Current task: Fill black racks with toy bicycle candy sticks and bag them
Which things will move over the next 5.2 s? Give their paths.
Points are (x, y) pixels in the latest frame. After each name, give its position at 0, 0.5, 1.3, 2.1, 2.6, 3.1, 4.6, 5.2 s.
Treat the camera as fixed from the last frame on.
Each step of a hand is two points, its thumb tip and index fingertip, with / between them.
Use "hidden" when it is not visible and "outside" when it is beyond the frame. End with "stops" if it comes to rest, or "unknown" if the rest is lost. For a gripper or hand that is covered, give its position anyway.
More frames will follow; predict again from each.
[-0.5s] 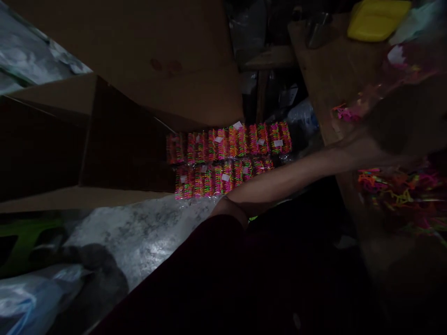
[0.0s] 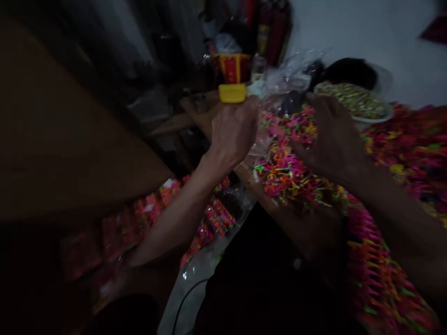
clear plastic bag: (278, 126) (359, 112) (408, 154) outside (409, 189) (390, 181) (409, 187) (407, 187)
left hand: (252, 111)/(255, 111) (346, 135)/(353, 133) (433, 111)/(424, 109) (372, 176)/(365, 178) (359, 189)/(356, 191) (336, 215)/(342, 204) (396, 212)/(390, 208) (409, 224)/(405, 220)
right hand: (288, 144)/(300, 107) (367, 139)/(397, 87) outside (444, 224)/outside (425, 226)/(405, 231) (399, 247)/(381, 238) (421, 253)/(397, 241) (403, 228)/(406, 227)

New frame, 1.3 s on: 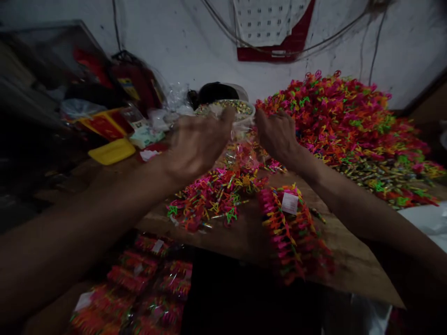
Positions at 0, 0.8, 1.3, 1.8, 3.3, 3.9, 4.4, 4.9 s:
clear plastic bag: (241, 149) (286, 138) (280, 160) (269, 161) (269, 163) (271, 163) (273, 166) (280, 166)
left hand: (213, 125)/(220, 121) (257, 164)/(253, 169) (256, 178)/(257, 180) (254, 208)/(254, 196) (272, 185)/(272, 182) (282, 188)/(283, 185) (270, 197)/(277, 193) (259, 206)/(258, 210)
right hand: (260, 129)/(254, 119) (309, 169)/(314, 170) (300, 179)/(297, 188) (299, 202)/(292, 201) (294, 205)/(282, 206) (286, 191)/(289, 187) (309, 187)/(307, 187) (315, 212)/(314, 217)

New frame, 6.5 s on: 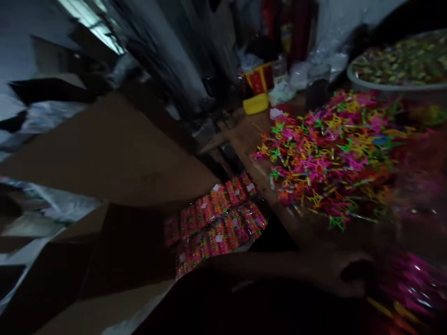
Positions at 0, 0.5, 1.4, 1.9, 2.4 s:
clear plastic bag: (419, 209) (413, 209) outside outside outside
left hand: (369, 293)/(372, 261) (367, 272)/(368, 273) (366, 274)/(376, 254) (367, 276)/(379, 258) (384, 291)/(419, 283)

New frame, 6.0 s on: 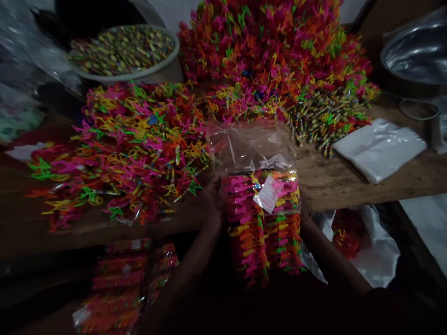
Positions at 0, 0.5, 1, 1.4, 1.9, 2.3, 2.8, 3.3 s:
double row of colorful toy bicycle candy sticks: (264, 228) (258, 218) (255, 205) (256, 211) (261, 208) (270, 164) (275, 167) (274, 165)
clear plastic bag: (255, 167) (250, 179) (253, 178) (251, 182) (253, 191) (266, 158) (269, 164) (276, 157)
small white paper label: (267, 194) (255, 183) (253, 167) (251, 175) (257, 177) (275, 144) (278, 153) (286, 145)
left hand: (228, 173)/(234, 177) (227, 216)/(231, 223) unknown

